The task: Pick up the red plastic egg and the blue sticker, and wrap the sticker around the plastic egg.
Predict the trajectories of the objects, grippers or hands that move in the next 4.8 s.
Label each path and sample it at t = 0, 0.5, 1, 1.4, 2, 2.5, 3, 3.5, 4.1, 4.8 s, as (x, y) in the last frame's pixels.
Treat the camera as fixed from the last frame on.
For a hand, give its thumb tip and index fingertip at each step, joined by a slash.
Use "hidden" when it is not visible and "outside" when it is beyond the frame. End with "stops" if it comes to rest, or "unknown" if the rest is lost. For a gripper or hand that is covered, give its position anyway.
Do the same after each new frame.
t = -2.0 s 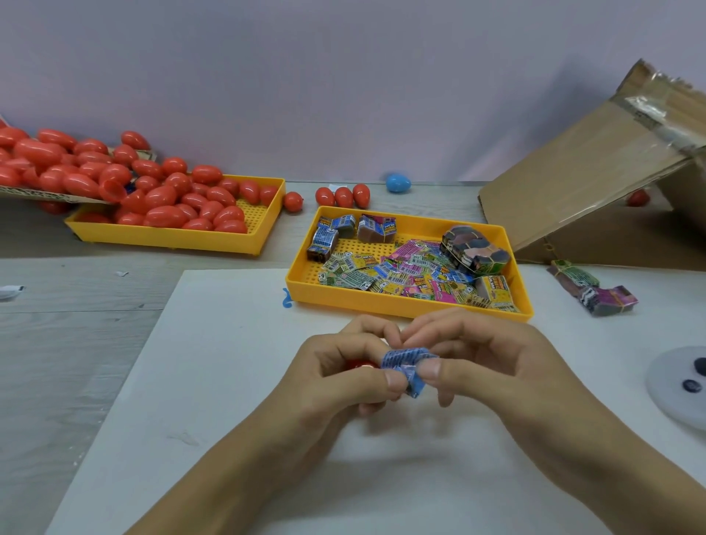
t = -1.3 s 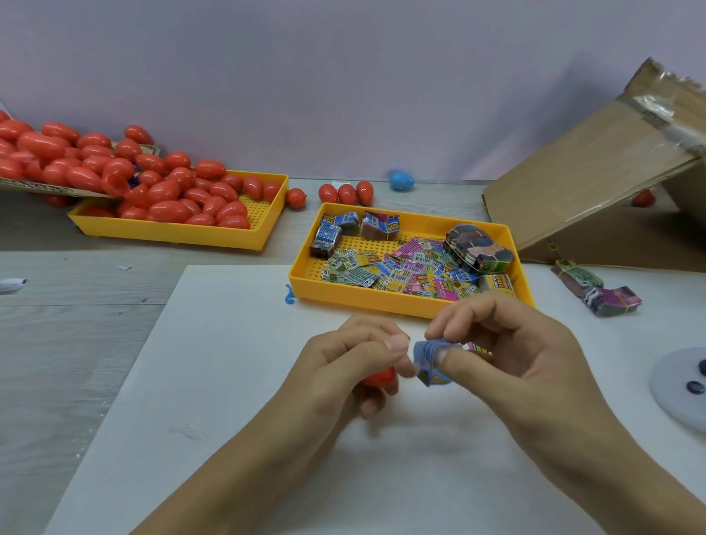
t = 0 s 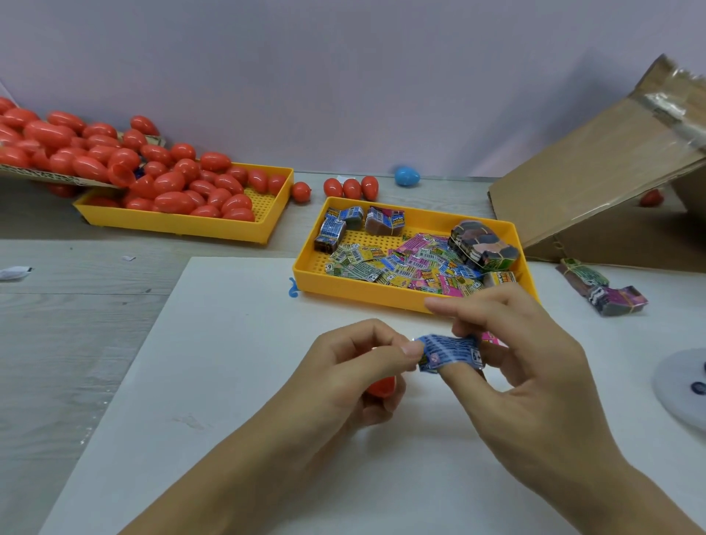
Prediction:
red plastic egg: (378, 383) (361, 359) (356, 358) (353, 354) (346, 352) (349, 356) (353, 364) (361, 323) (395, 326) (397, 330)
blue printed sticker sleeve: (449, 353) (434, 341) (412, 334) (431, 325) (422, 331) (427, 329) (427, 351) (439, 338) (449, 328) (444, 330)
left hand: (427, 358)/(415, 369) (420, 354)/(413, 366) (401, 337)/(402, 341) (410, 335)/(406, 343) (421, 352)/(413, 345) (424, 358)/(420, 344) (420, 347)/(429, 354) (359, 339)/(385, 290) (402, 337)/(417, 284) (405, 339)/(424, 301)
right hand: (439, 353)/(420, 306) (429, 355)/(413, 321) (410, 358)/(419, 338) (423, 338)/(424, 333) (431, 347)/(428, 306) (427, 355)/(440, 339) (440, 364)/(439, 366) (448, 345)/(451, 354) (460, 335)/(457, 340) (453, 338)/(454, 347)

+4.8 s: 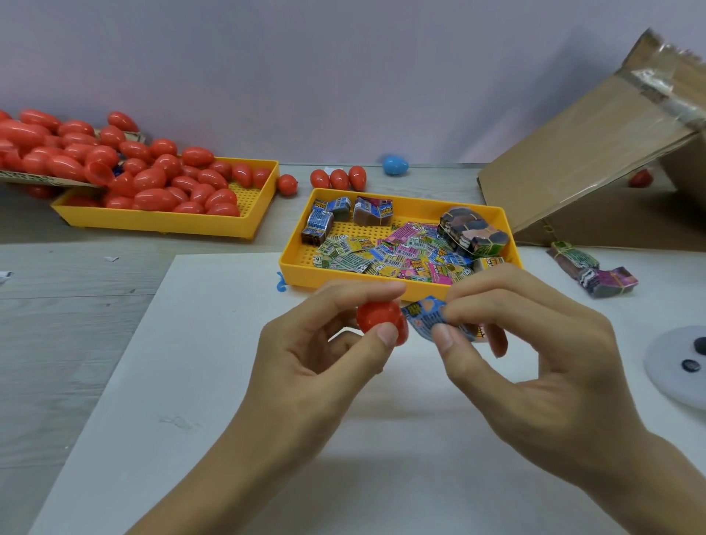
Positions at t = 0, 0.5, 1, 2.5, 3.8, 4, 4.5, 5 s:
red plastic egg: (382, 320) (381, 320) (383, 322) (380, 327) (368, 325) (368, 320) (375, 323) (383, 321)
blue printed sticker sleeve: (430, 318) (428, 320) (427, 321) (421, 323) (408, 320) (404, 316) (411, 322) (411, 320)
left hand: (390, 329)/(409, 289) (388, 327)/(405, 288) (392, 331)/(409, 290) (381, 318)/(400, 297) (374, 310)/(391, 293) (369, 307)/(385, 291) (375, 311)/(394, 293) (379, 315)/(398, 293)
right hand: (440, 325)/(441, 334) (434, 329)/(434, 335) (433, 327)/(435, 336) (426, 338)/(431, 346) (407, 350)/(413, 335) (416, 349)/(411, 322) (433, 334)/(433, 333) (441, 329)/(435, 328)

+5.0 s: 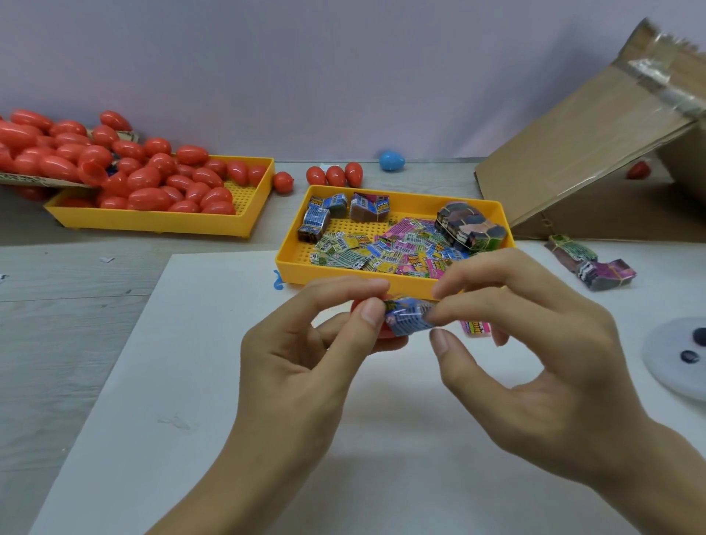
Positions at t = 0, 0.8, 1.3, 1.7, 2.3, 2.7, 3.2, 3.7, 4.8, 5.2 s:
red plastic egg: (379, 317) (388, 310) (394, 316) (404, 325) (414, 321) (414, 321) (410, 320) (413, 323) (410, 319) (388, 312)
blue printed sticker sleeve: (408, 315) (417, 322) (420, 332) (430, 342) (436, 338) (436, 334) (433, 334) (431, 344) (435, 333) (413, 314)
left hand: (375, 311)/(395, 288) (382, 315)/(393, 282) (383, 324)/(402, 282) (397, 325)/(411, 286) (397, 326)/(419, 272) (409, 338)/(414, 271) (408, 338)/(422, 284) (398, 335)/(407, 291) (398, 337)/(402, 293) (382, 315)/(378, 289)
right hand: (438, 324)/(432, 323) (456, 295)/(418, 304) (435, 306)/(392, 309) (421, 303)/(381, 309) (417, 306)/(397, 301) (440, 302)/(383, 308) (432, 302)/(389, 306) (420, 316)/(390, 315) (436, 313)/(394, 303) (450, 287)/(410, 272)

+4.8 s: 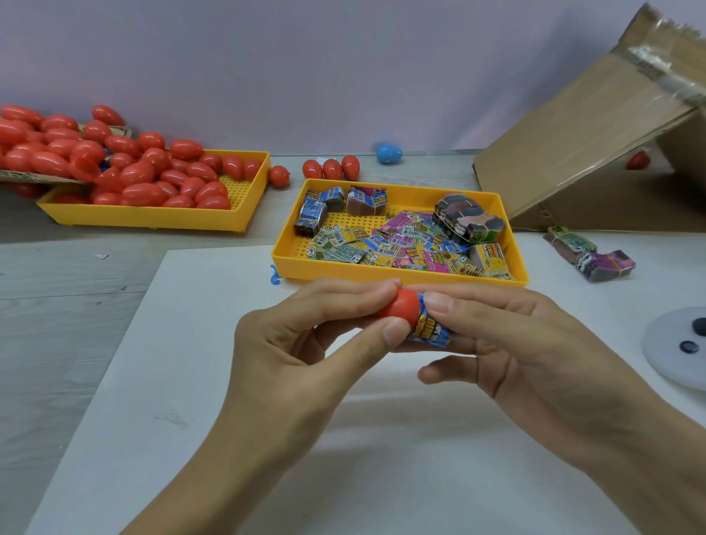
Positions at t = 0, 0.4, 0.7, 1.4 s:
red plastic egg: (406, 312) (384, 305) (384, 301) (401, 322)
blue printed sticker sleeve: (431, 325) (409, 306) (405, 286) (420, 304)
left hand: (394, 330)/(398, 286) (378, 308)/(373, 282) (394, 319)/(383, 277) (412, 343)/(405, 296)
right hand: (432, 305)/(390, 296) (446, 279)/(406, 265) (435, 316)/(420, 297) (442, 311)/(429, 324)

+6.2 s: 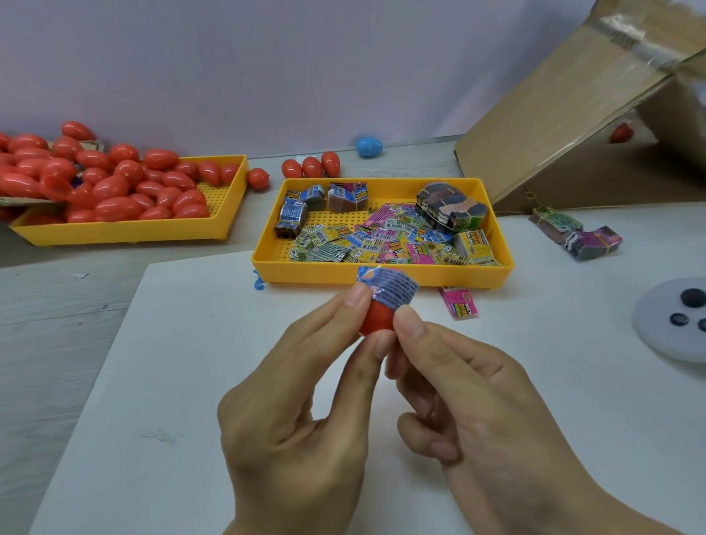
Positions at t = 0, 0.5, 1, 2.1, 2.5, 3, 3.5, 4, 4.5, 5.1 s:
red plastic egg: (378, 310) (390, 293) (393, 308) (428, 341) (386, 313) (374, 308) (367, 312) (363, 323) (366, 327) (374, 332)
blue printed sticker sleeve: (386, 287) (409, 285) (418, 301) (414, 329) (375, 299) (357, 307) (359, 313) (356, 324) (367, 326) (375, 326)
right hand: (377, 328)/(363, 368) (409, 330)/(382, 262) (411, 345)/(387, 283) (456, 237)/(356, 272) (421, 274)/(369, 258) (397, 336)/(391, 290) (407, 334)/(382, 301) (403, 337)/(376, 310) (401, 334)/(375, 317) (393, 308)/(388, 346)

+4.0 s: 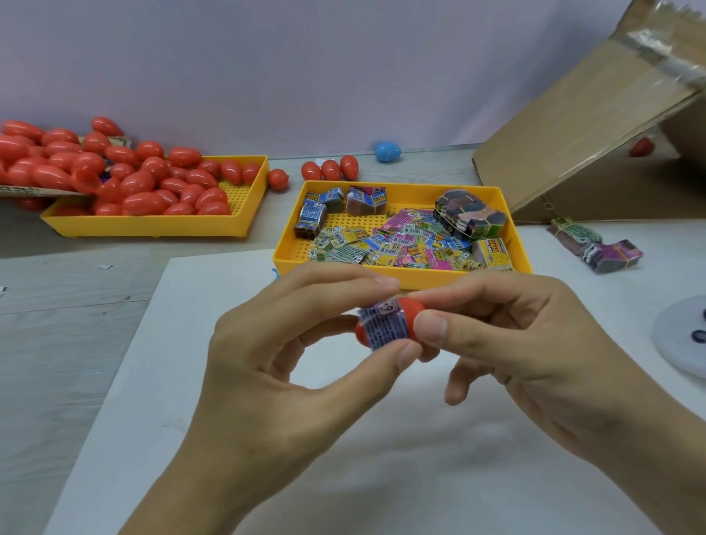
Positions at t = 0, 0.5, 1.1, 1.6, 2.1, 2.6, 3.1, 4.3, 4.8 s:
red plastic egg: (390, 323) (391, 328) (399, 333) (400, 335) (374, 317) (375, 325) (383, 330) (390, 332) (383, 322)
blue printed sticker sleeve: (384, 324) (392, 327) (400, 328) (399, 333) (379, 319) (389, 331) (392, 337) (398, 333) (378, 317)
left hand: (407, 338)/(395, 276) (409, 341)/(410, 289) (416, 347)/(408, 299) (423, 354)/(418, 294) (410, 333)/(391, 277) (383, 335)/(387, 302) (396, 339)/(395, 304) (415, 349)/(408, 300) (392, 331)/(396, 296)
right hand: (432, 339)/(403, 311) (429, 336)/(400, 319) (421, 310)/(411, 348) (419, 308)/(427, 357) (415, 319)/(412, 303) (402, 352)/(397, 353) (417, 350)/(415, 358) (433, 347)/(427, 347) (420, 331)/(393, 299)

